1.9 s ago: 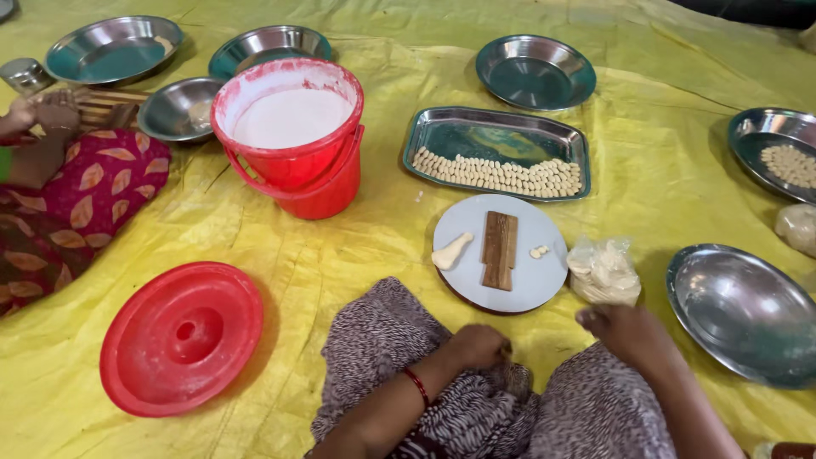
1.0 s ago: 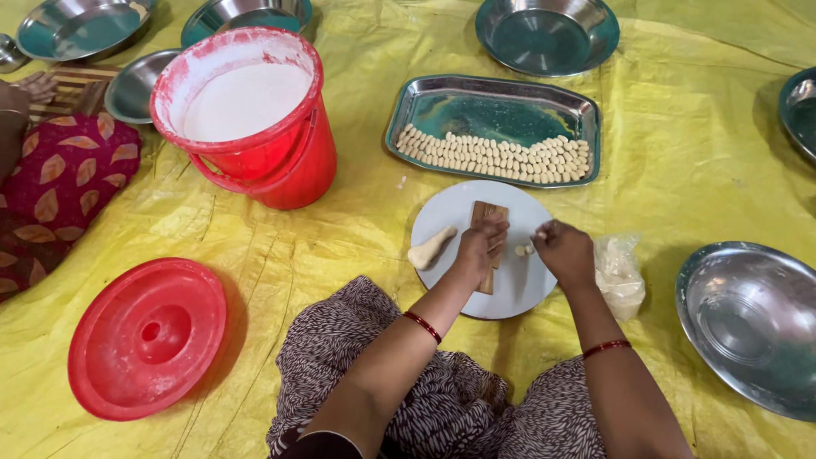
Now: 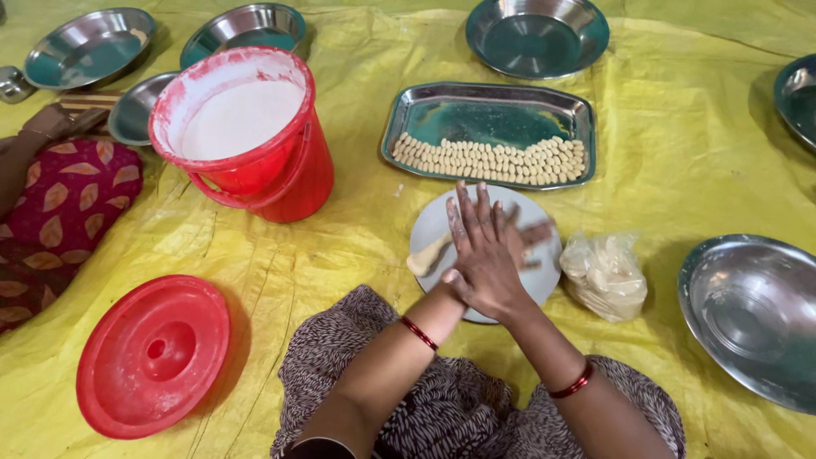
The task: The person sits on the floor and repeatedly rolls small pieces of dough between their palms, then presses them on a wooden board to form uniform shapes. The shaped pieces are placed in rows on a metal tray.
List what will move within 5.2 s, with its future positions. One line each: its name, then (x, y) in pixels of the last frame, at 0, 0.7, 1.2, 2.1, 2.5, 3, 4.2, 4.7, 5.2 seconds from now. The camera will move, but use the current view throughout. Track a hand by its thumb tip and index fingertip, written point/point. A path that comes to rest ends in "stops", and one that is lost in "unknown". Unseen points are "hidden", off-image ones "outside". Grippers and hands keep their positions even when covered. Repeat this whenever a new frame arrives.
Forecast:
small dough piece: hidden hidden hidden (486, 258) (500, 237) (502, 239) (480, 219) (467, 150) (436, 143)
left hand: (487, 210)/(541, 207) (476, 215)/(525, 202) (482, 216)/(545, 212) (448, 201)/(519, 190) (431, 206)/(472, 205) (478, 260)/(469, 222) (471, 230)/(461, 208) (443, 191)/(445, 191) (443, 195)/(444, 198)
right hand: (453, 259)/(459, 193) (453, 268)/(459, 198) (444, 260)/(467, 193) (489, 265)/(488, 242) (500, 246)/(501, 236) (499, 240)/(502, 238) (484, 226)/(485, 216) (469, 156)/(471, 151) (436, 142)/(434, 141)

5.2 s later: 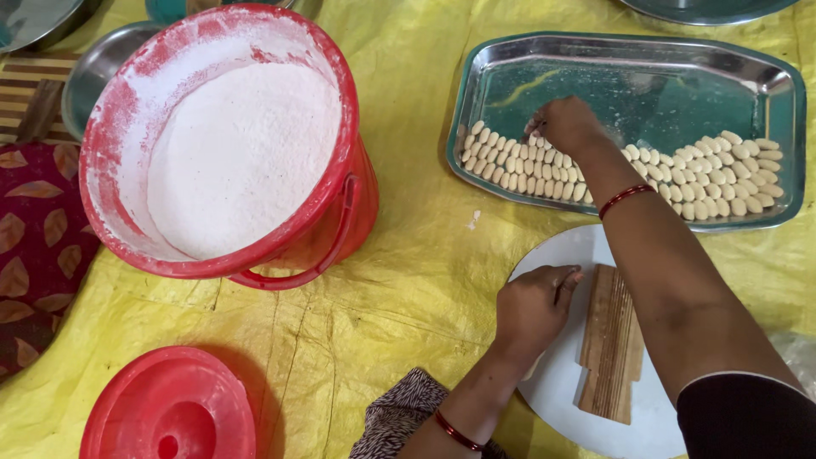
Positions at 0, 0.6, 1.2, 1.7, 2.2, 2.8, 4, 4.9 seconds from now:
small dough piece: (693, 354) (693, 354) (711, 373) hidden hidden hidden (671, 298) (639, 290)
left hand: (579, 274)/(574, 271) (579, 273)/(579, 264) (578, 288)/(608, 273) (590, 308)/(653, 304) (595, 313)/(665, 312) (565, 312)/(648, 289) (640, 324)/(619, 272) (611, 381)/(593, 296)
right hand: (534, 134)/(529, 131) (644, 237)/(644, 229) (686, 368)/(706, 357) (563, 365)/(576, 295) (557, 354)/(577, 288) (536, 380)/(552, 304) (665, 305)/(661, 290) (614, 315)/(632, 289)

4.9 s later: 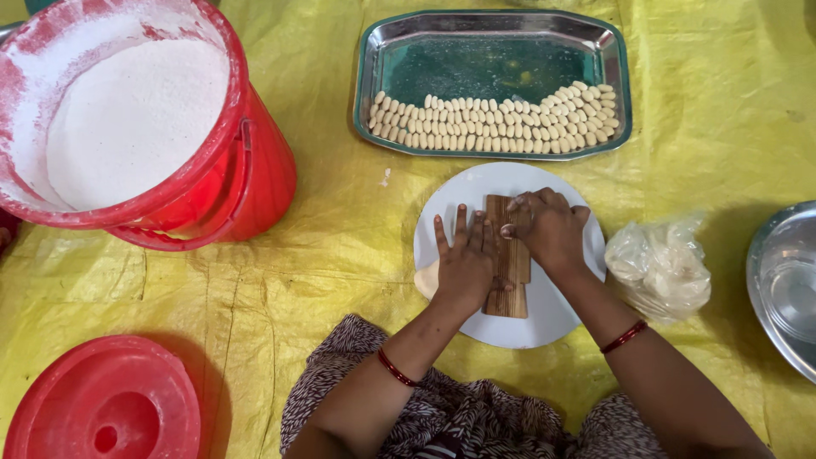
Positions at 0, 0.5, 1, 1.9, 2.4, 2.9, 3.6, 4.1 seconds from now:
small dough piece: (519, 209) (510, 210) (480, 138) (420, 99) stops
left hand: (509, 291)/(486, 221) (509, 287)/(483, 222) (467, 208)/(463, 202) (462, 205)/(462, 202) (477, 206)/(477, 200) (471, 214)/(516, 202) (459, 221)/(507, 210) (455, 222)/(529, 225)
right hand: (504, 234)/(514, 210) (513, 199)/(523, 192) (483, 140)/(489, 135) (420, 88)/(419, 90) (550, 243)/(549, 229) (464, 266)/(469, 226) (431, 269)/(438, 196) (429, 296)/(426, 225)

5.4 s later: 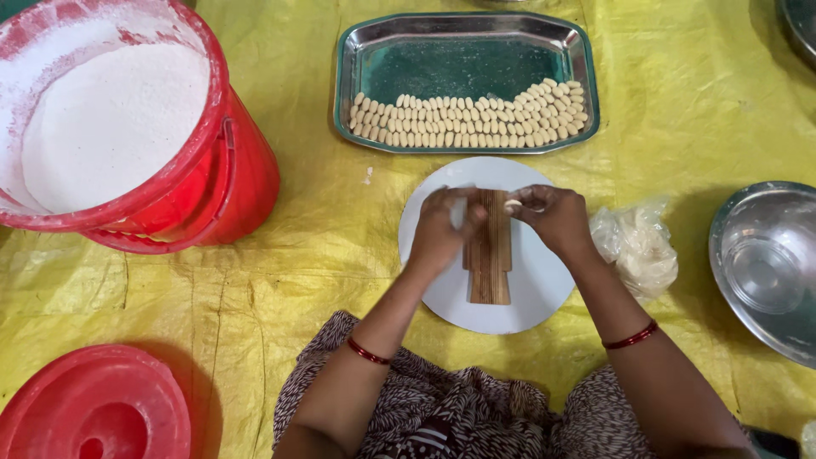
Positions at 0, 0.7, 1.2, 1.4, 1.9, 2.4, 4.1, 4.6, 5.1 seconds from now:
elongated dough lump: (420, 266) (420, 266) (420, 266) (420, 266) (420, 266) (420, 266) (420, 266) (446, 236) (439, 251)
small dough piece: (513, 204) (500, 201) (492, 200) (493, 202) (421, 91) (391, 95) hidden hidden hidden
left hand: (489, 209)/(472, 187) (481, 282)/(472, 223) (480, 278)/(471, 224) (473, 222)/(461, 212) (434, 182)/(433, 194) (438, 180)/(437, 196) (439, 300)/(423, 262) (441, 255)/(428, 236) (443, 227)/(443, 225)
right hand: (503, 211)/(508, 201) (484, 226)/(494, 190) (490, 187)/(498, 182) (492, 212)/(493, 195) (424, 91)/(418, 85) (386, 89)/(386, 89) unknown

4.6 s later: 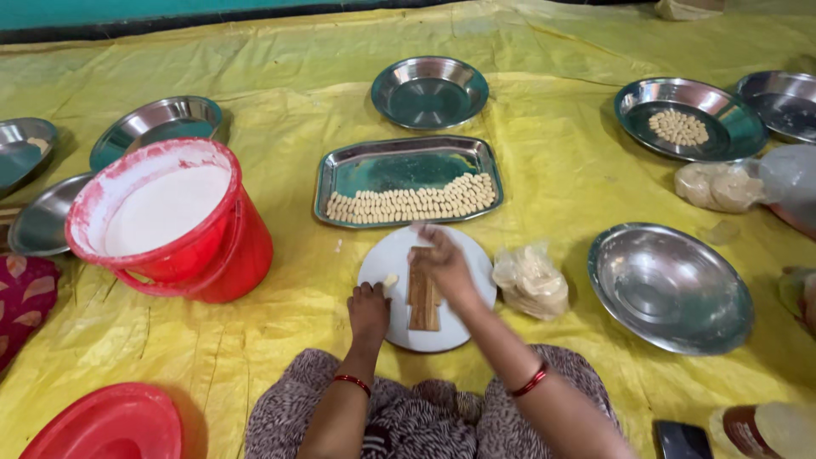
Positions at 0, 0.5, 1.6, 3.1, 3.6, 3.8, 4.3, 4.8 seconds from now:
elongated dough lump: (389, 282) (383, 292) (377, 309) (379, 293) (380, 295) (379, 297) (377, 303) (372, 303)
small dough piece: hidden hidden hidden hidden hidden hidden (405, 265) (430, 252)
left hand: (389, 299)/(379, 286) (386, 274)/(390, 276) (403, 287)/(404, 301) (400, 270)/(399, 287) (404, 268)/(399, 252) (411, 276)/(399, 253) (409, 280)/(415, 288) (401, 282)/(401, 293)
right hand: (411, 260)/(417, 229) (406, 288)/(400, 260) (401, 288)/(396, 283) (456, 264)/(464, 262) (469, 261)/(464, 255) (421, 282)/(414, 259) (406, 276)/(411, 271) (415, 282)/(411, 276)

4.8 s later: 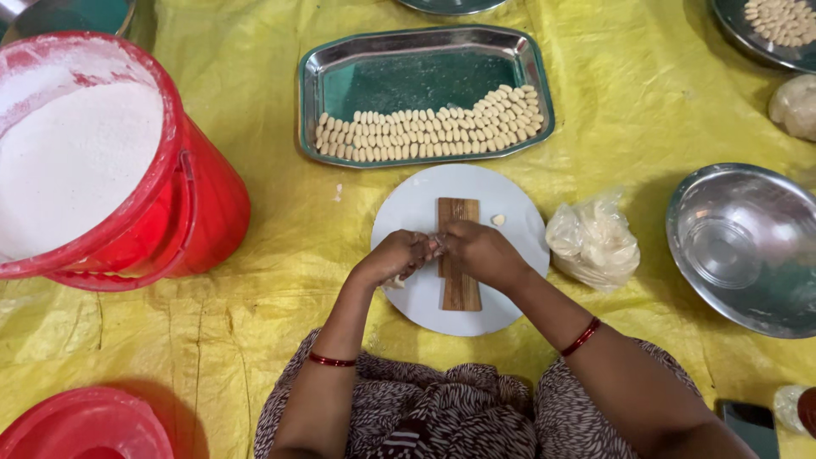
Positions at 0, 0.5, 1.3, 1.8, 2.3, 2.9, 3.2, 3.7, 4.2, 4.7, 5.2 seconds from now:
elongated dough lump: (396, 278) (401, 266) (411, 273) (399, 278) (392, 289) (394, 270) (400, 271) (407, 284) (404, 285) (400, 288) (404, 260)
small dough piece: (476, 214) (508, 196) (510, 221) stops
small dough piece: hidden hidden hidden (443, 230) (440, 241) (503, 197) (506, 207) (499, 209) stops
small dough piece: hidden hidden hidden hidden hidden hidden hidden hidden (442, 231) (441, 251) (523, 196)
left hand: (429, 244)/(428, 259) (419, 228)/(421, 245) (439, 240)/(417, 196) (440, 237)/(445, 250) (438, 244)/(432, 266) (416, 217)/(414, 237) (420, 217)/(424, 240) (443, 247)/(433, 218) (439, 239)/(437, 258) (437, 250)/(433, 266) (397, 201)/(403, 219)
right hand: (452, 250)/(446, 242) (508, 204)/(501, 208) (445, 253)/(433, 230) (448, 231)/(443, 223) (448, 250)/(441, 245) (516, 190)/(507, 199) (508, 207)/(514, 200) (449, 256)/(437, 234) (446, 239)/(444, 233) (450, 258)/(449, 251) (543, 186)/(533, 195)

